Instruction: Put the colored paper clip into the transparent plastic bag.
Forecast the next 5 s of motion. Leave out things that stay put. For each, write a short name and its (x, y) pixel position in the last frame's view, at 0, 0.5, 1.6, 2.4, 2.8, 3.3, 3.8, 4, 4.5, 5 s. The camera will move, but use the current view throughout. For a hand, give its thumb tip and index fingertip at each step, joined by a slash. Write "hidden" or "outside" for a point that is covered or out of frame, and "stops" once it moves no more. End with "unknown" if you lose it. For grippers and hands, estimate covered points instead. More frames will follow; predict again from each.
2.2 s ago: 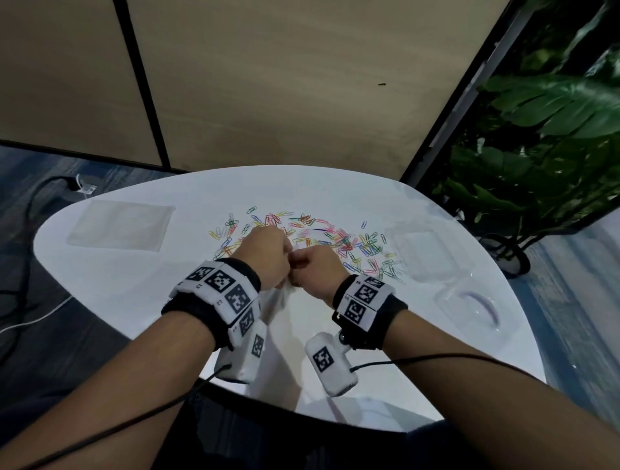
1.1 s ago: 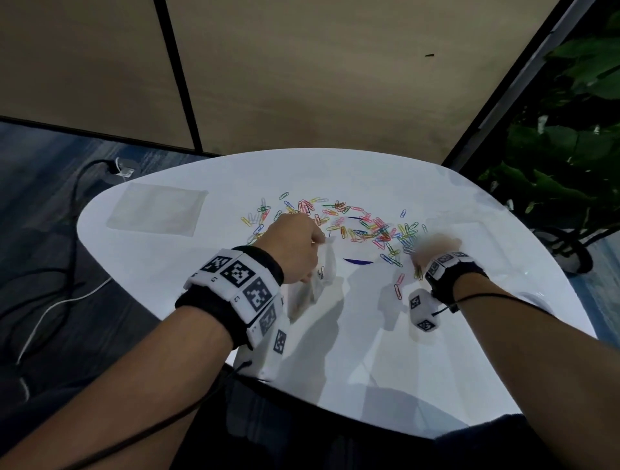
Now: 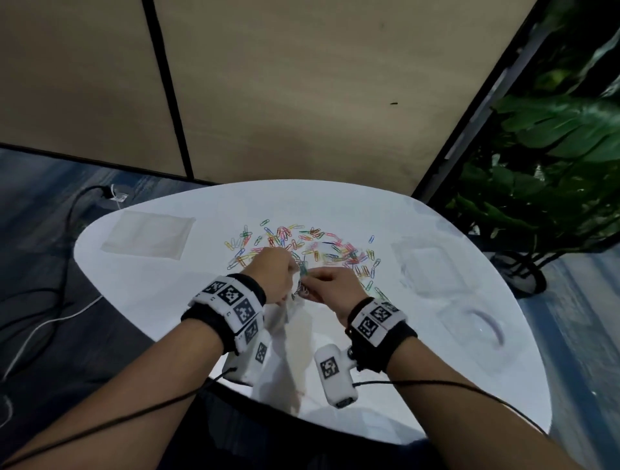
transparent plastic bag: (285, 308) (288, 309) (279, 300) (277, 300) (289, 298) (284, 306) (284, 298) (285, 296) (277, 294) (283, 296)
left hand: (284, 273)/(294, 281) (290, 265)/(300, 281) (271, 261)/(284, 262) (270, 261)/(280, 260) (282, 263)/(293, 261) (286, 262)/(298, 277) (279, 261)/(290, 262) (278, 261)/(290, 257) (265, 257)/(279, 261) (273, 266)/(287, 260)
right hand: (302, 285)/(300, 286) (307, 280)/(297, 286) (362, 317)/(381, 286) (358, 276)/(355, 279) (338, 256)/(334, 255) (302, 275)/(292, 281) (375, 277)/(395, 268) (373, 269)/(388, 262) (345, 249)/(349, 249) (348, 266)/(351, 268)

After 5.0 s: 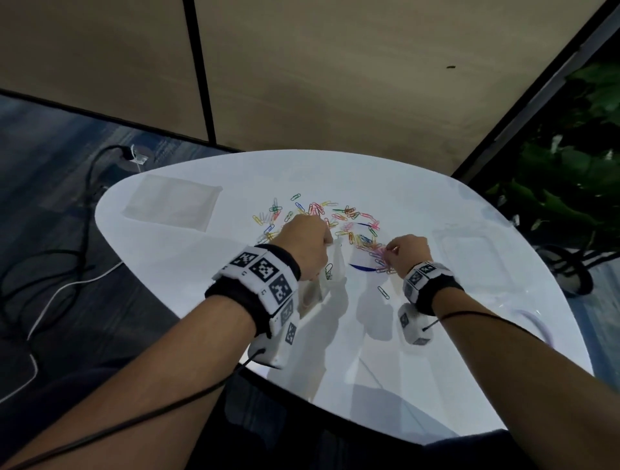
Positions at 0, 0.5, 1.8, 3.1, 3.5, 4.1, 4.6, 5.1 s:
transparent plastic bag: (322, 282) (323, 283) (315, 281) (309, 281) (305, 271) (297, 269) (298, 270) (295, 278)
left hand: (314, 249)/(327, 242) (319, 244)/(331, 244) (307, 235)/(320, 240) (305, 237)/(318, 252) (292, 237)/(308, 239) (280, 227)/(291, 225) (286, 229)/(298, 229) (285, 235)/(297, 241)
right hand: (386, 251)/(388, 253) (369, 235)/(361, 238) (376, 257)/(383, 239) (320, 249)/(316, 255) (359, 221)/(354, 223) (352, 253)/(343, 236) (365, 241)/(364, 236) (310, 252)/(294, 246)

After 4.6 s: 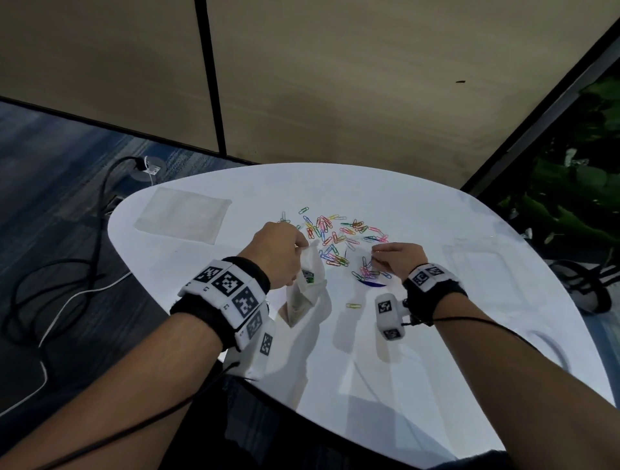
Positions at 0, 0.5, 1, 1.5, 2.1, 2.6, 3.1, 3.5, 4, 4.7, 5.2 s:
transparent plastic bag: (305, 288) (302, 296) (286, 288) (270, 286) (268, 285) (260, 290) (230, 277) (225, 271) (226, 272) (222, 274) (211, 270)
left hand: (294, 246)/(305, 246) (292, 252)/(304, 258) (267, 249)/(286, 249) (254, 242)/(270, 244) (252, 244)/(269, 242) (245, 251)/(261, 244) (201, 239)/(217, 239) (200, 238)/(219, 236) (201, 238)/(222, 236) (193, 236)/(212, 233) (182, 236)/(200, 230)
right hand: (373, 257)/(372, 252) (317, 270)/(301, 263) (373, 293)/(387, 264) (334, 260)/(324, 258) (332, 224)/(328, 221) (267, 261)/(257, 257) (283, 217)/(274, 215) (276, 225)/(274, 223) (303, 237)/(303, 246) (241, 232)/(221, 233) (262, 296)/(255, 264)

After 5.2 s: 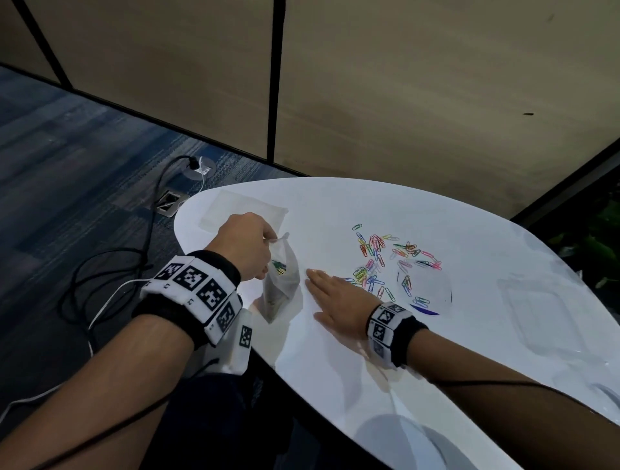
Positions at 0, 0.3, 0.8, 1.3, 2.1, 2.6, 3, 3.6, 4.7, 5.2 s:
transparent plastic bag: (279, 278) (286, 279) (301, 282) (313, 294) (337, 294) (353, 302) (361, 299) (346, 280) (351, 274) (360, 274)
bunch of colored paper clips: (386, 261) (396, 253) (397, 255) (397, 255) (379, 287) (391, 287) (405, 291) (400, 282) (393, 300) (393, 295)
left hand: (257, 242)/(272, 237) (271, 250)/(286, 243) (299, 248)/(312, 250) (321, 254)/(330, 255) (335, 253)/(343, 260) (359, 264)/(364, 278) (367, 261)/(369, 277) (341, 241)/(348, 247) (356, 238)/(363, 247) (360, 244)/(361, 256)
right hand: (317, 309)/(311, 276) (362, 291)/(359, 264) (391, 281)/(385, 286) (340, 264)/(335, 267) (353, 251)/(351, 230) (402, 270)/(393, 272) (398, 263)/(395, 256) (424, 254)/(426, 242) (422, 286)/(409, 289) (385, 258)/(376, 254)

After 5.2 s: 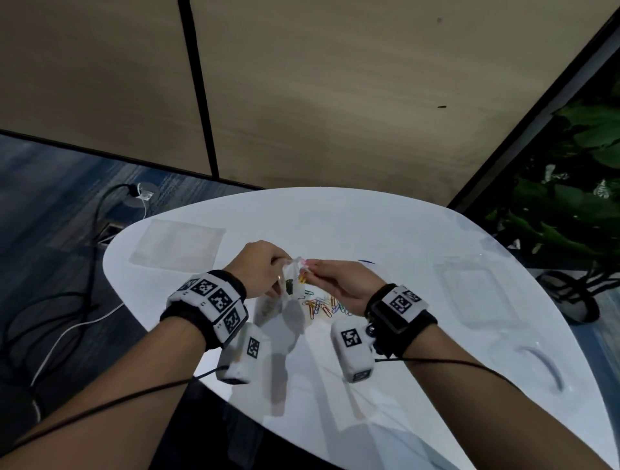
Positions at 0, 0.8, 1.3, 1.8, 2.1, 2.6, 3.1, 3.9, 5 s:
transparent plastic bag: (290, 288) (271, 296) (258, 286) (257, 286) (263, 288) (266, 295) (268, 291) (279, 296) (277, 295)
bunch of colored paper clips: (325, 306) (325, 306) (325, 306) (343, 301) (336, 316) (328, 325) (339, 309) (341, 314) (341, 314)
left hand: (285, 259)/(290, 270) (272, 258)/(282, 265) (248, 250)/(258, 253) (248, 251)/(257, 254) (257, 255)/(265, 262) (267, 258)/(276, 269) (264, 257)/(271, 266) (278, 260)/(282, 270) (271, 263)/(281, 272)
right hand: (312, 268)/(305, 265) (294, 284)/(276, 277) (320, 276)/(327, 261) (323, 331)/(315, 323) (340, 296)/(339, 299) (282, 283)/(269, 278) (341, 306)/(351, 284) (347, 292)/(345, 291) (324, 271)/(318, 259)

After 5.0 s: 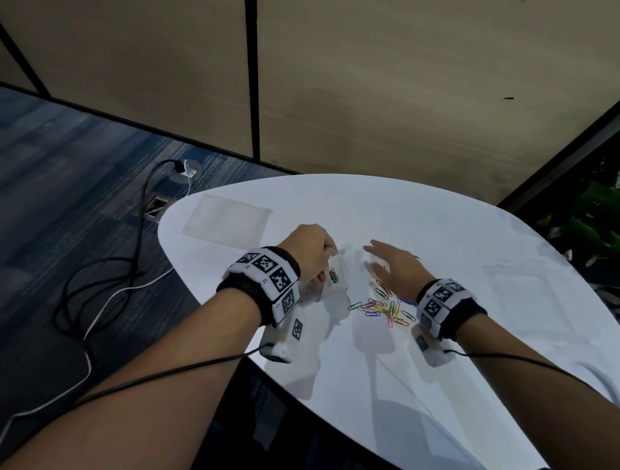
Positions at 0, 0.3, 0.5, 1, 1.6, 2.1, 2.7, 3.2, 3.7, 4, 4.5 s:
transparent plastic bag: (328, 278) (330, 279) (334, 281) (336, 284) (339, 284) (334, 282) (332, 279) (333, 280) (336, 281) (335, 283) (332, 293)
bunch of colored paper clips: (384, 306) (378, 305) (376, 302) (374, 310) (390, 313) (390, 313) (398, 319) (396, 326) (381, 338) (391, 338) (391, 338)
left hand: (325, 246)/(333, 256) (324, 249)/(334, 259) (329, 250)/(337, 262) (337, 251)/(343, 263) (335, 249)/(349, 263) (332, 249)/(338, 261) (321, 254)/(329, 258) (322, 254)/(331, 254) (329, 254)/(336, 259) (328, 256)/(336, 257) (331, 261)/(334, 273)
right hand: (373, 260)/(366, 247) (396, 293)/(402, 292) (383, 314)/(381, 288) (384, 315)/(381, 320) (356, 273)/(354, 270) (369, 265)/(362, 266) (363, 355)/(366, 310) (387, 319)/(391, 296) (390, 339)/(387, 340) (394, 312)/(395, 313) (345, 275)/(336, 271)

